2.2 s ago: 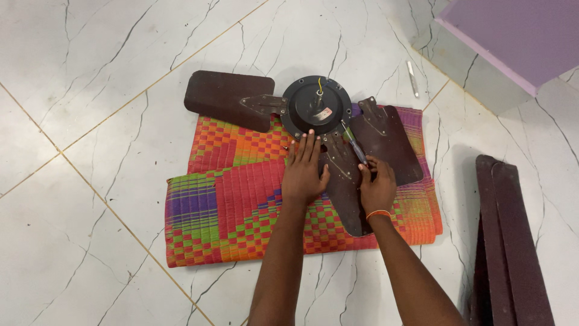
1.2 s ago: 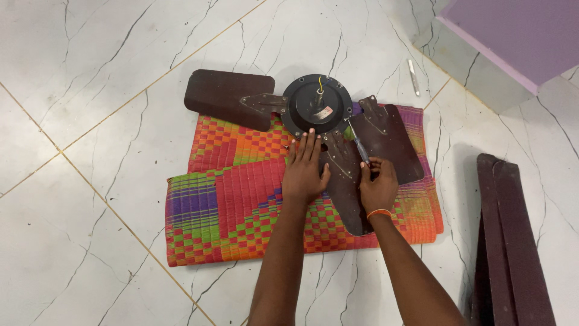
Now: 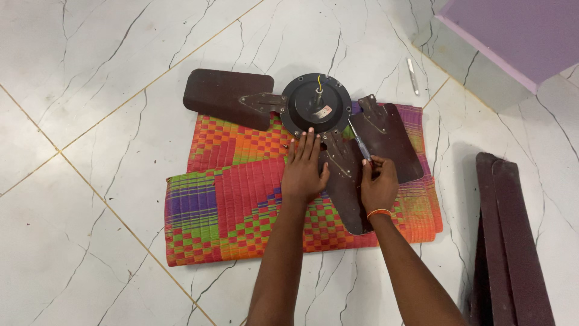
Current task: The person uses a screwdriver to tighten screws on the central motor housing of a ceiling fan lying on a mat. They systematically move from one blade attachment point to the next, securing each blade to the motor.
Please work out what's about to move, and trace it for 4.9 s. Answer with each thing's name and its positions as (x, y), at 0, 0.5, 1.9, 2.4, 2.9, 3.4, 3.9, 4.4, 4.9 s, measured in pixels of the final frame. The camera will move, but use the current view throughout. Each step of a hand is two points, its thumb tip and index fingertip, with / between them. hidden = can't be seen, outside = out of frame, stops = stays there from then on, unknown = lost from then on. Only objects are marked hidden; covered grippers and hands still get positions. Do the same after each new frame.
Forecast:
blue-handled screwdriver: (361, 146) (362, 147) (362, 122) (362, 122) (360, 120) (357, 121) (358, 121) (363, 116) (360, 120)
left hand: (325, 164)/(316, 135) (325, 164)/(316, 135) (327, 181)/(320, 140) (332, 178)/(321, 129) (344, 172)/(326, 128) (347, 173)/(328, 113) (335, 160)/(315, 115) (326, 151)/(309, 108) (327, 137)/(304, 100)
right hand: (365, 160)/(373, 162) (367, 161)/(374, 160) (367, 128)/(368, 118) (363, 126)/(366, 117) (360, 123)/(364, 113) (359, 125)/(362, 116) (357, 126)/(361, 118) (364, 119)/(368, 109) (359, 125)/(361, 113)

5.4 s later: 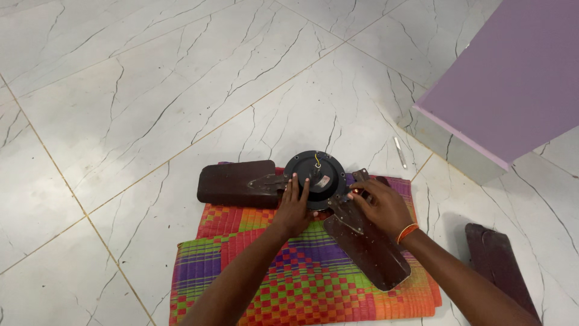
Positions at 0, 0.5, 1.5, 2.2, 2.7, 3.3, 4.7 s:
left hand: (318, 213)/(306, 179) (316, 213)/(307, 180) (318, 210)/(307, 178) (316, 210)/(306, 179) (313, 211)/(307, 180) (306, 212)/(306, 181) (304, 212)/(308, 182)
right hand: (350, 198)/(353, 187) (342, 200)/(344, 189) (341, 195)/(346, 188) (355, 199)/(340, 183) (346, 192)/(341, 186) (350, 196)/(336, 190) (351, 195)/(358, 199)

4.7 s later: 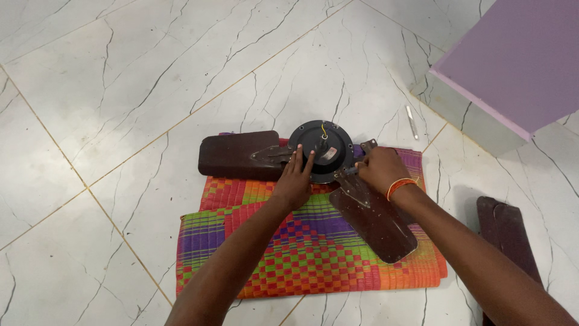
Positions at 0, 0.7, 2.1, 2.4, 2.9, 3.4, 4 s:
left hand: (306, 183)/(311, 152) (308, 181)/(311, 149) (332, 179)/(322, 143) (331, 178)/(319, 145) (325, 169)/(321, 148) (329, 177)/(321, 146) (330, 178)/(321, 145)
right hand: (357, 166)/(364, 170) (365, 175)/(348, 158) (364, 176)/(367, 175) (356, 178)/(357, 171) (365, 182)/(363, 174) (359, 179)/(366, 173) (364, 178)/(365, 170)

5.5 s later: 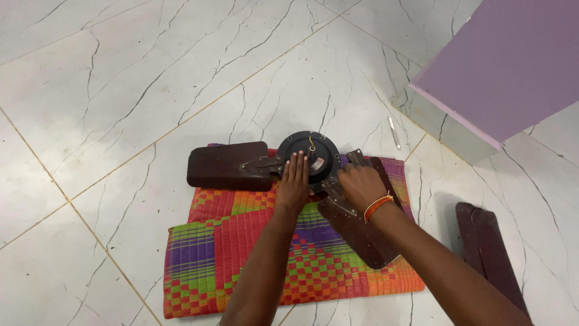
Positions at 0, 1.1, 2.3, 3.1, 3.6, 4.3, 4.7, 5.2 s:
right hand: (347, 186)/(345, 178) (334, 185)/(339, 178) (348, 188)/(345, 174) (335, 192)/(335, 177) (337, 182)/(347, 188) (334, 193)/(337, 182) (337, 194)/(332, 186) (344, 192)/(353, 191)

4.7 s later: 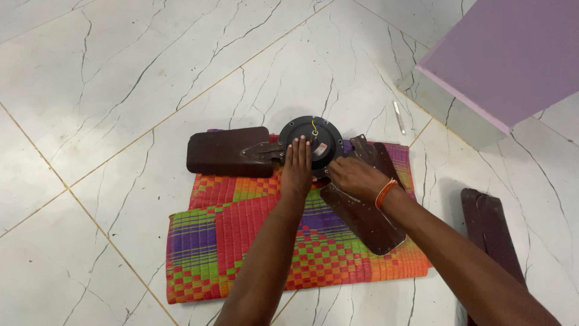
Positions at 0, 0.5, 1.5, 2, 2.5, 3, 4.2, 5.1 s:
blue-handled screwdriver: hidden (345, 175) (338, 171) (336, 176) (340, 175) (340, 189) (351, 182) (346, 193)
left hand: (316, 176)/(308, 141) (316, 177)/(307, 141) (316, 175)/(307, 141) (315, 176)/(307, 140) (315, 175)/(307, 140) (316, 176)/(309, 140) (308, 167)/(307, 141) (304, 169)/(305, 149)
right hand: (341, 180)/(335, 171) (348, 177)/(357, 176) (338, 172)/(343, 178) (340, 180)/(337, 169) (342, 178)/(347, 175) (340, 193)/(340, 186) (335, 199)/(353, 186) (341, 214)/(349, 185)

